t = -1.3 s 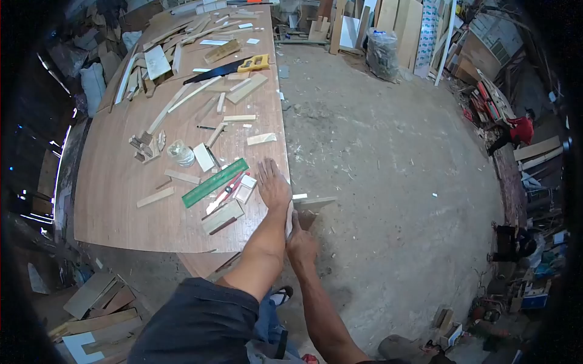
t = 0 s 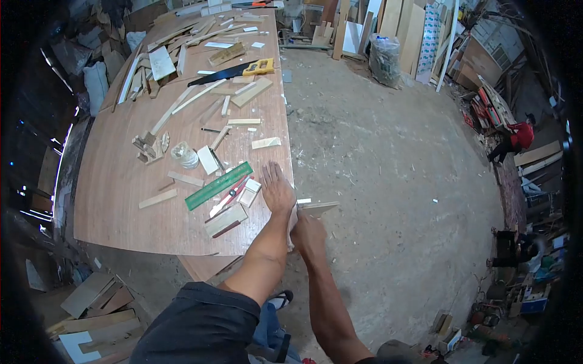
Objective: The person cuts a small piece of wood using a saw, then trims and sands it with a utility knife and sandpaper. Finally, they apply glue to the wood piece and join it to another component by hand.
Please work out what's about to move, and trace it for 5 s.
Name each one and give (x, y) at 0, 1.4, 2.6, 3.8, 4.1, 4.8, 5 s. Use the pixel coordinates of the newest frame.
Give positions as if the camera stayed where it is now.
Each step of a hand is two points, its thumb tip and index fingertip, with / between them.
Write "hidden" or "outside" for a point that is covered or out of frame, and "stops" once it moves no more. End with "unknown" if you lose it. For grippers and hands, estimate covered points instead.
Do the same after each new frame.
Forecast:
hacksaw blade with dark handle: (297, 202) (299, 216) (298, 213) (295, 196) (295, 192) (297, 203) (297, 199)
right hand: (297, 224)/(297, 210) (302, 236)/(304, 230) (301, 233)/(304, 230) (294, 218)/(300, 198) (292, 215)/(300, 199) (301, 226)/(305, 218) (299, 217)/(301, 211)

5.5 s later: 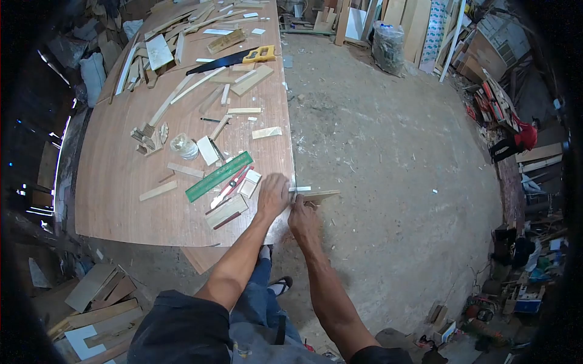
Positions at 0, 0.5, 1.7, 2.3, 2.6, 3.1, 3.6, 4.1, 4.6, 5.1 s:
left hand: (286, 183)/(285, 178) (294, 191)/(294, 187) (292, 190)/(293, 185) (292, 190)/(294, 186) (293, 189)/(293, 185) (295, 192)/(295, 186) (293, 189)/(294, 186) (292, 182)/(293, 177) stops
right hand: (296, 208)/(299, 203) (296, 209)/(301, 194) (298, 207)/(300, 203) (294, 212)/(296, 203) (294, 203)/(298, 191) (292, 198)/(298, 190) (298, 219)/(302, 203) (300, 219)/(303, 201) (301, 235)/(302, 215) (299, 219)/(303, 200)

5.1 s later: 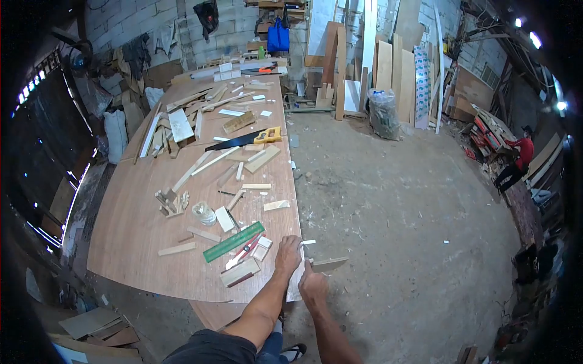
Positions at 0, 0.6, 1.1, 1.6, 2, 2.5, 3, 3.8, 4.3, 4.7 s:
hacksaw blade with dark handle: (304, 251) (302, 246) (304, 244) (302, 239) (302, 242) (301, 235) (302, 243) (313, 231) (372, 290) (371, 356)
left hand: (300, 244)/(300, 240) (300, 243)/(301, 238) (300, 235)/(300, 230) (299, 233)/(300, 230) (299, 234)/(299, 229) (298, 232)/(299, 230) (298, 233)/(299, 229) (298, 238)/(298, 230) (300, 233)/(300, 227) (306, 236)/(306, 230)
right hand: (306, 277)/(309, 260) (304, 271)/(306, 254) (307, 271)/(309, 258) (303, 262)/(307, 245) (303, 268)/(308, 253) (302, 256)/(306, 240) (302, 265)/(306, 250) (313, 259)/(318, 249) (367, 322)/(369, 318) outside

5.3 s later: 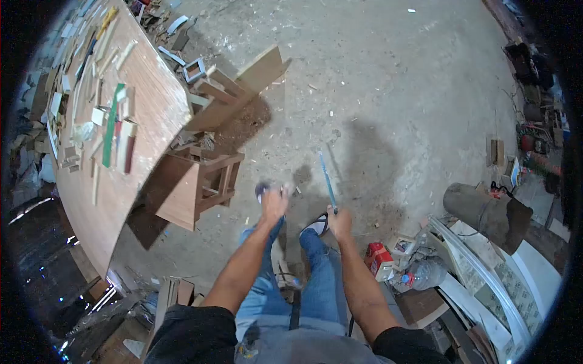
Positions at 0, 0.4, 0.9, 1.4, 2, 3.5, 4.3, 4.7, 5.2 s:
hacksaw blade with dark handle: (328, 182) (314, 181) (309, 167) (278, 136) (158, 166) (97, 42) (106, 40) (114, 54) (112, 58)
short pale wood piece: (298, 189) (298, 189) (295, 183) (263, 158) (164, 240) (95, 57) (113, 40) (118, 76) (99, 67)
thin pale wood strip: hidden hidden hidden hidden (179, 232) (118, 79) stops
left hand: (287, 187)/(281, 191) (299, 197)/(296, 200) (298, 182)/(295, 183) (268, 155)/(268, 154) (170, 239)/(182, 238) (99, 73)/(105, 66) (114, 55)/(115, 58) (129, 74)/(130, 75) (111, 69)/(109, 75)
right hand: (329, 206)/(334, 212) (314, 200)/(316, 204) (308, 185)/(310, 186) (277, 176)/(278, 162) (185, 246)/(184, 224) (104, 46)/(108, 49) (120, 31)/(123, 34) (131, 42)/(132, 46) (98, 61)/(100, 69)

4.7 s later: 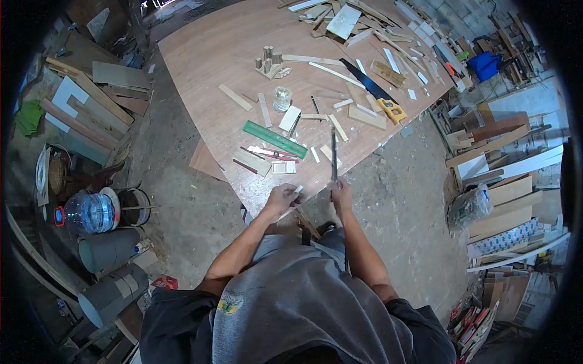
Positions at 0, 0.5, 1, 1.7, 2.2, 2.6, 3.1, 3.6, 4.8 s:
hacksaw blade with dark handle: (334, 155) (338, 140) stops
short pale wood piece: (298, 189) (309, 178) (309, 175) (273, 198) (255, 195) (255, 198) (258, 199) stops
red utility knife: (271, 154) (271, 154) (271, 154) (271, 154) (268, 152) (272, 141) (279, 197) (272, 199) (273, 200)
left hand: (297, 194)/(299, 190) (306, 184)/(304, 177) (306, 176)/(303, 170) (280, 196)/(275, 191) (259, 194)/(257, 191) stops
right hand: (330, 184)/(328, 181) (321, 168)/(316, 162) (315, 177)/(312, 176) (343, 138)/(343, 137) (273, 154)/(275, 151) (279, 149)/(282, 141) (282, 205)/(283, 198) (275, 211)/(278, 205) (279, 212)/(279, 204)

